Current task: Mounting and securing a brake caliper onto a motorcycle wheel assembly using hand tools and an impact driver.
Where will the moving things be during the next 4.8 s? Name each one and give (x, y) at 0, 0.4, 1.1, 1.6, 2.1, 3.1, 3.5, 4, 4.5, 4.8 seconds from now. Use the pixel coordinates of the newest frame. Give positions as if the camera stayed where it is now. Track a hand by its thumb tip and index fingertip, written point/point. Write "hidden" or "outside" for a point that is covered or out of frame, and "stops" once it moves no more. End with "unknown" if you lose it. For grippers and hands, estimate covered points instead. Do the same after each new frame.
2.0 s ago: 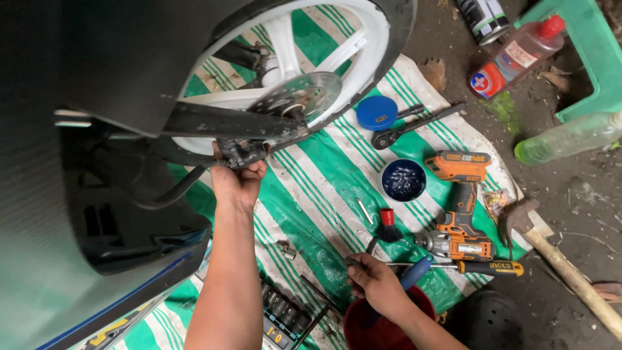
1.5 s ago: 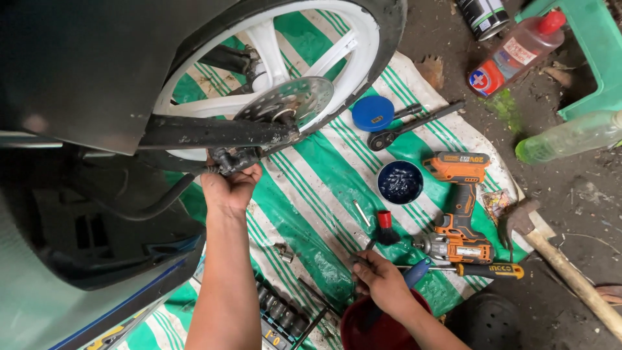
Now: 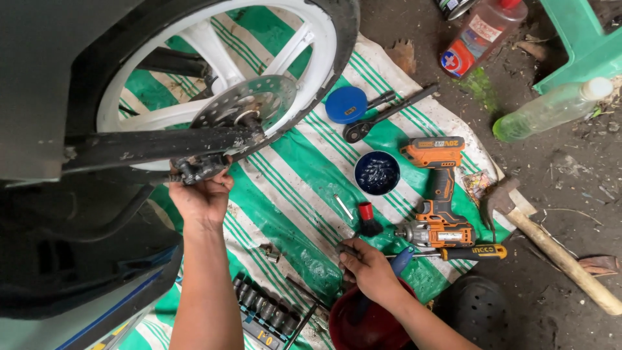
black brake caliper: (200, 169) (199, 170) (205, 162) (217, 150) stops
short black socket: (346, 250) (340, 251) (331, 261) (284, 190) hidden hidden hidden hidden (271, 151) (269, 153)
small metal bolt: (266, 248) (266, 248) (266, 248) (266, 248) (266, 248) hidden hidden (253, 176) (248, 146) (246, 144)
left hand: (180, 162)/(206, 151) (186, 172)/(206, 151) (189, 164)/(204, 148) (203, 158)/(208, 154) (198, 153)/(208, 155) (194, 153)/(208, 146) (203, 151)/(210, 152) (201, 156)/(209, 158) (199, 152)/(206, 154) (198, 151)/(206, 155)
right hand: (343, 254)/(337, 251) (337, 255)/(331, 251) (326, 265)/(322, 261) (280, 199)/(278, 187) (293, 229)/(292, 226) (264, 243)/(271, 242) (272, 242)/(277, 239) (255, 177)/(259, 177) (248, 144)/(252, 143) (246, 143)/(254, 142)

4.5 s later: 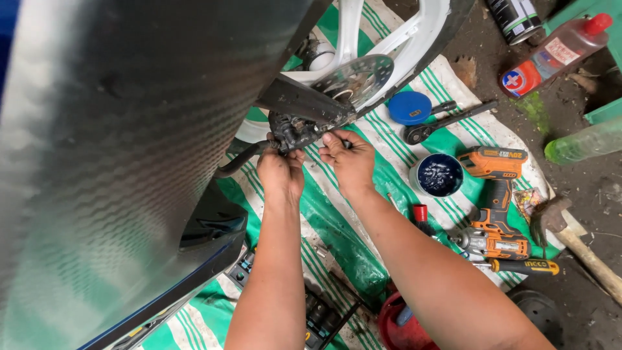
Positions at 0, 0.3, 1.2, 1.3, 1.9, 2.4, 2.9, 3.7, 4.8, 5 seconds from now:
short black socket: (347, 144) (347, 145) hidden hidden (330, 150) (331, 140) (328, 139) (330, 144) stops
right hand: (326, 134)/(328, 134) (327, 132)/(332, 133) (324, 136)/(324, 140) (326, 135)/(325, 139) (330, 136)/(324, 140) (324, 143)/(334, 137) (323, 135)/(329, 137) (341, 135)/(330, 146) (338, 139)/(321, 146) (332, 137)/(323, 147)

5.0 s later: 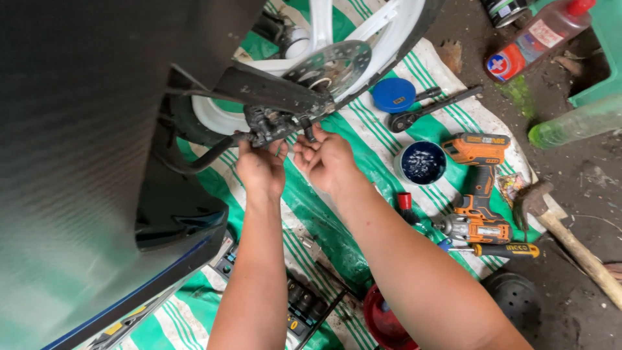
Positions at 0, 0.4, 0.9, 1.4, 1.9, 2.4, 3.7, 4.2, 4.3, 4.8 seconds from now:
black brake caliper: (269, 124) (258, 134) stops
black ratchet wrench: (433, 107) (433, 107) (433, 107) (433, 107) (433, 107) (433, 107) (433, 107) (423, 115) (422, 118) (432, 115)
black socket extension bar: (426, 94) (426, 94) (426, 94) (401, 94) (397, 154) (384, 313) (323, 210) (314, 184) (312, 185) (317, 180)
short black socket: (309, 132) (297, 134) (288, 133) (294, 138) (294, 170) (321, 234) (296, 167) (295, 145) (294, 146) (302, 141)
left hand: (243, 129)/(258, 128) (293, 128)/(305, 127) (280, 120)/(283, 127) (288, 130)/(300, 131) (297, 170)/(297, 170) (290, 214)/(320, 226) (304, 176)/(313, 175) (309, 153)/(311, 157) (312, 151)/(311, 158) (317, 152)/(310, 159)
right hand: (315, 123)/(306, 134) (306, 121)/(302, 149) (450, 128)/(448, 119) (402, 96)/(406, 95) (410, 92)/(413, 99) (392, 286)/(376, 260) (350, 253)/(351, 221) (414, 117)/(409, 109) (416, 117)/(405, 111) (421, 128)/(410, 118)

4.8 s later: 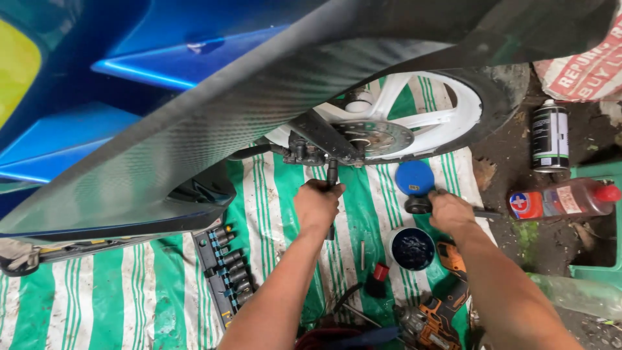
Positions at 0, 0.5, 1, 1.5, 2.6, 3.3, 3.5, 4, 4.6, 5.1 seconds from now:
black ratchet wrench: (450, 209) (410, 251) (392, 254) (410, 254) (390, 247) (397, 250) (407, 249) (397, 240) stops
left hand: (340, 187)/(331, 189) (332, 174)/(342, 181) (335, 174)/(344, 182) (337, 173)/(344, 183) (330, 188)/(342, 197) (333, 189)/(343, 198) (337, 189)/(344, 198) (345, 202)/(351, 201) (351, 209)/(351, 202) (347, 205)/(345, 200)
right hand: (435, 214)/(430, 201) (353, 271)/(378, 262) (331, 261)/(350, 251) (343, 262)/(352, 258) (346, 258)/(346, 242) (353, 255)/(352, 238) (349, 254)/(352, 244) (352, 255)/(347, 247) (352, 261)/(351, 247) (355, 261)/(351, 243)

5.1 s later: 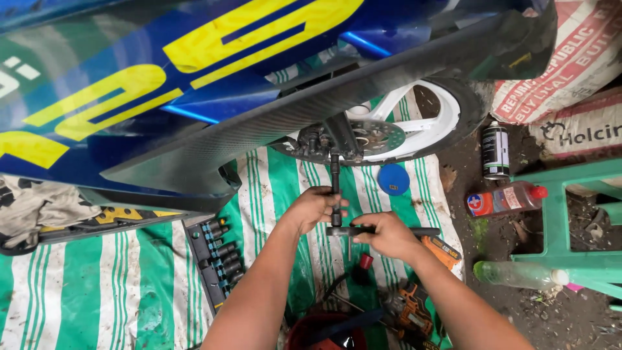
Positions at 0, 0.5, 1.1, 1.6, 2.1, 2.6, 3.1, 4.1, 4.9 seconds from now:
black ratchet wrench: (383, 231) (385, 232) (383, 231) (387, 232) (397, 221) (389, 217) (394, 229) (397, 229) (402, 236)
short black socket: (334, 164) (335, 164) (335, 163) (336, 164) (334, 163) (336, 163) (333, 163) (330, 161) (326, 174)
left hand: (346, 195)/(341, 193) (350, 200)/(335, 192) (346, 194)/(340, 192) (349, 195)/(338, 194) (346, 195)/(340, 197) (331, 194)/(346, 194) (344, 199)/(343, 201) (331, 189)/(338, 205) (327, 214)/(330, 204)
right hand: (355, 242)/(351, 227) (359, 242)/(355, 221) (355, 241)/(354, 223) (362, 240)/(358, 220) (359, 241)/(349, 221) (348, 229)/(346, 223) (380, 236)/(397, 228) (384, 241)/(399, 233) (408, 248)/(418, 241)

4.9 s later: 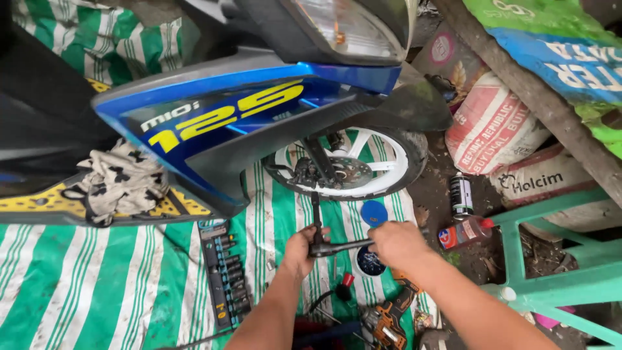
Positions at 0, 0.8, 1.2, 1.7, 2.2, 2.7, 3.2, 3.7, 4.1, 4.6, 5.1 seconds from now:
black ratchet wrench: (367, 243) (365, 230) (364, 229) (364, 231) (361, 226) (357, 233) (361, 225) stops
black socket extension bar: (317, 222) (312, 207) (310, 205) (313, 204) stops
short black socket: (315, 198) (313, 182) (312, 180) stops
left hand: (314, 229)/(318, 224) (312, 211)/(316, 211) (311, 209)/(314, 208) (317, 207)/(316, 210) (317, 206)/(312, 211) (318, 208)/(313, 210) (312, 211)/(319, 211) (316, 202)/(321, 207) (320, 208)/(309, 214) (324, 216)/(308, 211) (321, 211)/(310, 217)
right hand: (372, 252)/(379, 248) (367, 234)/(368, 231) (370, 237)/(369, 235) (370, 237)/(369, 233) (366, 235)/(367, 231) (366, 239)/(365, 238) (372, 230)/(369, 229) (369, 234)/(368, 228) (360, 235)/(365, 234) (367, 232)/(366, 228) (363, 232)/(368, 229)

